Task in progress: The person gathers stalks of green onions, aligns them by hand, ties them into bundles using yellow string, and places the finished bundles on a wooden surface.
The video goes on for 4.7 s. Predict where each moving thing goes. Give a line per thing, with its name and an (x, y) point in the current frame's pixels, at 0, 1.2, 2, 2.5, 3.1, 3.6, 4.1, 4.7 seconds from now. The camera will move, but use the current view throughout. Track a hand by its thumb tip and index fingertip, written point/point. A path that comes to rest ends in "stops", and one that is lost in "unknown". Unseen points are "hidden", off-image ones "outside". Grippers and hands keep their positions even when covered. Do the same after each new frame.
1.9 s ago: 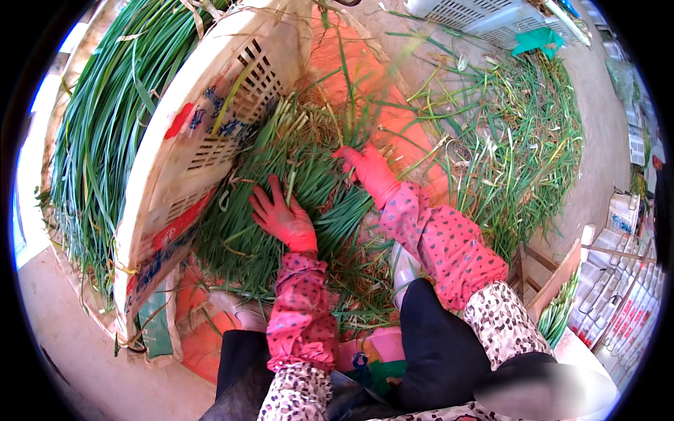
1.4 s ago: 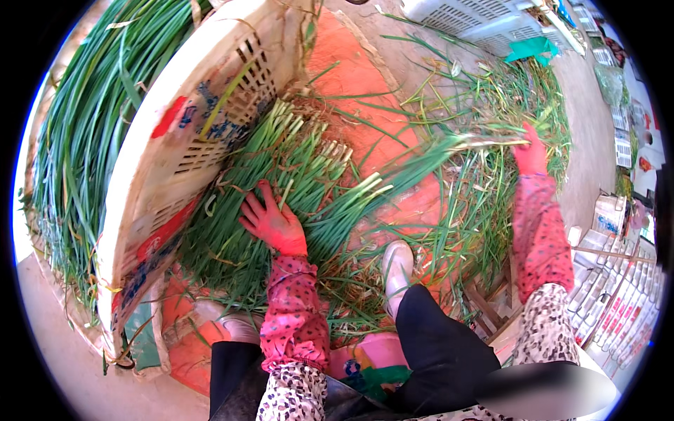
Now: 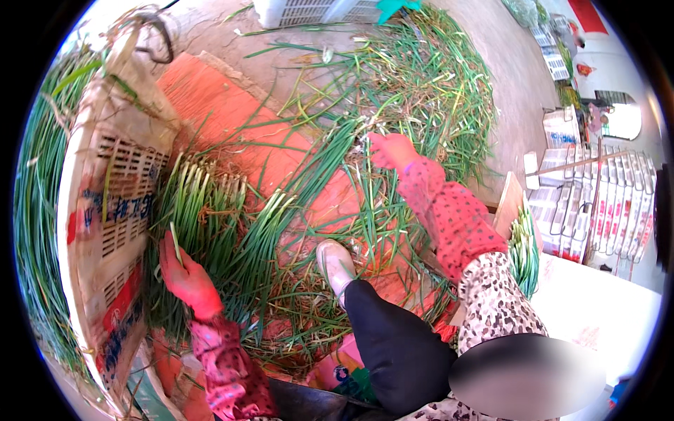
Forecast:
bunch of green onions: (326, 163) (304, 218) (301, 233) (292, 247) (301, 256) (312, 251) (297, 266) (288, 273)
left hand: (179, 247)/(167, 233) (303, 232)/(313, 228) (308, 218)/(305, 209) (288, 230)/(294, 225) (303, 242)/(311, 236) (284, 235)/(290, 218) (292, 248)/(302, 243) (304, 267)/(311, 258)
right hand: (362, 135)/(365, 151) (391, 110)/(386, 107) (316, 190)/(320, 187) (303, 217)/(298, 208) (346, 177)/(342, 160) (295, 209)/(296, 204) (276, 236)/(279, 234) (325, 142)/(319, 153)

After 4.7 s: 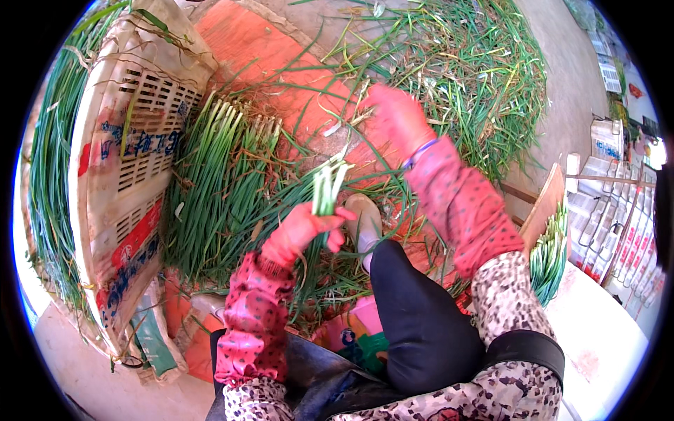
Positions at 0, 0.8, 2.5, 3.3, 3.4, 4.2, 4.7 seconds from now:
bunch of green onions: (320, 221) (280, 200) (311, 224) (289, 230) (279, 223) (301, 241) (312, 253)
left hand: (338, 217)/(347, 210) (292, 189)/(290, 177) (322, 207)/(316, 196) (300, 217)/(295, 218) (294, 207)/(289, 202) (310, 209)/(314, 207) (330, 239)/(339, 224)
right hand: (378, 94)/(371, 104) (314, 153)/(308, 153) (320, 186)/(318, 197) (338, 153)/(332, 147) (333, 161)/(328, 155) (316, 192)/(308, 189) (318, 182)/(309, 181)

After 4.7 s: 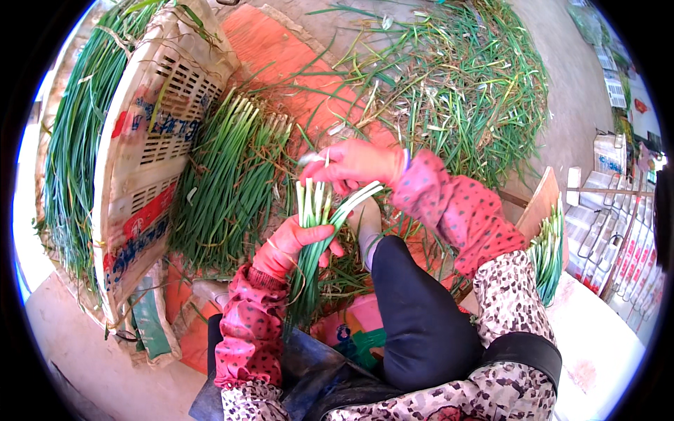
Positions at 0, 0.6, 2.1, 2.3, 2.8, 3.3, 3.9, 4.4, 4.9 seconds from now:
bunch of green onions: (311, 240) (292, 236) (264, 216) (264, 214) (351, 129) (325, 204) (323, 210) (311, 224) (264, 215)
left hand: (328, 226)/(338, 216) (299, 209)/(307, 195) (256, 176)/(253, 176) (252, 181)/(250, 181) (363, 135)/(361, 113) (339, 175)/(343, 174) (339, 189)/(333, 174) (327, 200)/(331, 190) (244, 181)/(254, 175)
right hand: (320, 173)/(312, 173) (363, 105)/(358, 90) (412, 71)/(418, 71) (455, 91)/(459, 88) (434, 101)/(423, 99) (517, 70)/(508, 63) (349, 167)/(352, 178) (428, 116)/(427, 97) (308, 265)/(304, 255)

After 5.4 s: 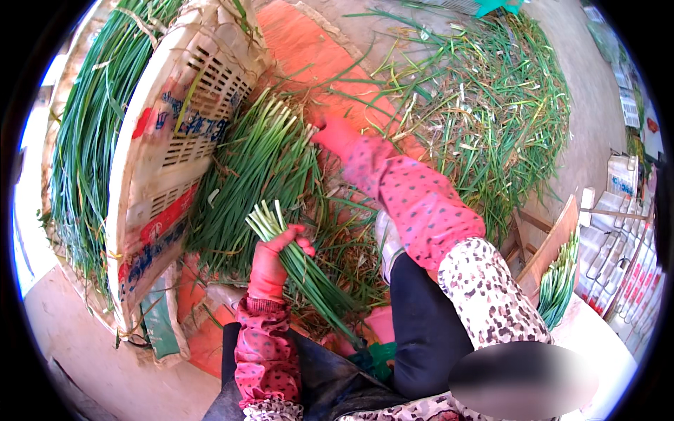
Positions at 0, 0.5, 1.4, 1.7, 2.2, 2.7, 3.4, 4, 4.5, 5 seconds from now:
bunch of green onions: (296, 260) (316, 215) (325, 233) (318, 237) (307, 240) (301, 256) (330, 213) (320, 252) (309, 274) (308, 261)
left hand: (287, 230)/(296, 229) (329, 190)/(322, 180) (337, 219)/(331, 204) (333, 216)/(332, 206) (323, 217)/(319, 211) (304, 230)/(306, 221) (351, 191)/(351, 183) (335, 231)/(338, 209) (321, 255)/(323, 248) (324, 240)/(322, 226)
right hand: (312, 137)/(315, 126) (338, 152)/(336, 151) (340, 214)/(347, 211) (369, 177)/(368, 175) (398, 165)/(400, 159) (337, 172)/(341, 174) (374, 162)/(379, 160) (374, 204)/(374, 205) (326, 143)/(324, 132) (398, 163)/(398, 158)

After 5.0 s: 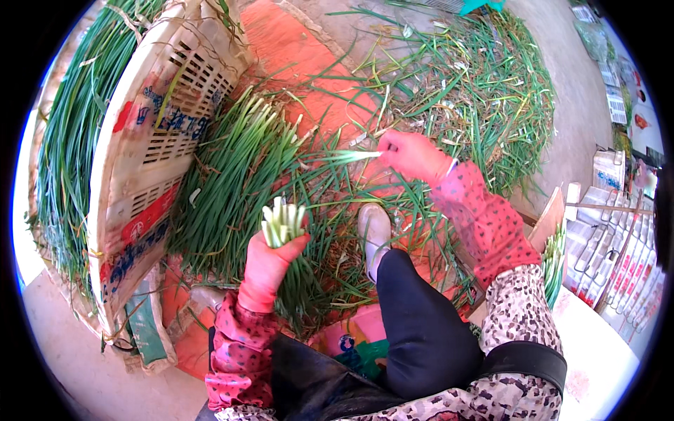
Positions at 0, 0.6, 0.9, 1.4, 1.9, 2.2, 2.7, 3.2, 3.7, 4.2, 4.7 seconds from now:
bunch of green onions: (291, 258) (260, 276) (282, 265) (298, 221) (303, 228) (313, 230) (270, 256) (274, 242) (304, 230) (318, 213) (293, 223)
left hand: (306, 236)/(304, 222) (272, 255)/(273, 223) (290, 243)/(293, 234) (312, 206)/(310, 190) (315, 211)/(316, 201) (330, 225)/(327, 211) (279, 241)/(285, 232) (277, 219)/(282, 212) (316, 213)/(311, 203) (322, 212)/(314, 203) (309, 218)/(308, 206)
right hand: (381, 157)/(381, 153) (375, 147)/(374, 137) (310, 135)/(309, 128) (336, 175)/(338, 173) (336, 178)/(328, 159) (318, 187)/(316, 186) (319, 117)/(324, 125) (317, 167)/(311, 164) (324, 175)/(322, 174) (320, 171)/(319, 171) (322, 173)/(316, 156)

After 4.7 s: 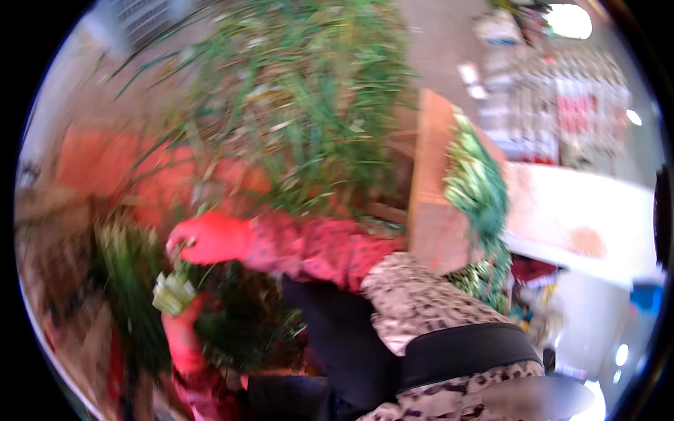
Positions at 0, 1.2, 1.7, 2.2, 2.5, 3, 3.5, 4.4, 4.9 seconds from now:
bunch of green onions: (195, 305) (189, 322) (192, 312) (200, 325) (216, 339) outside outside outside outside
left hand: (203, 293)/(198, 281) (181, 308)/(177, 287) (181, 295)/(175, 280) (204, 307)/(200, 283) (211, 334)/(203, 300) outside outside outside/(344, 415) outside
right hand: (184, 252)/(171, 240) (162, 274)/(161, 273) (171, 294)/(174, 284) (163, 324)/(131, 300) (159, 320)/(161, 309) outside outside/(317, 415) outside outside

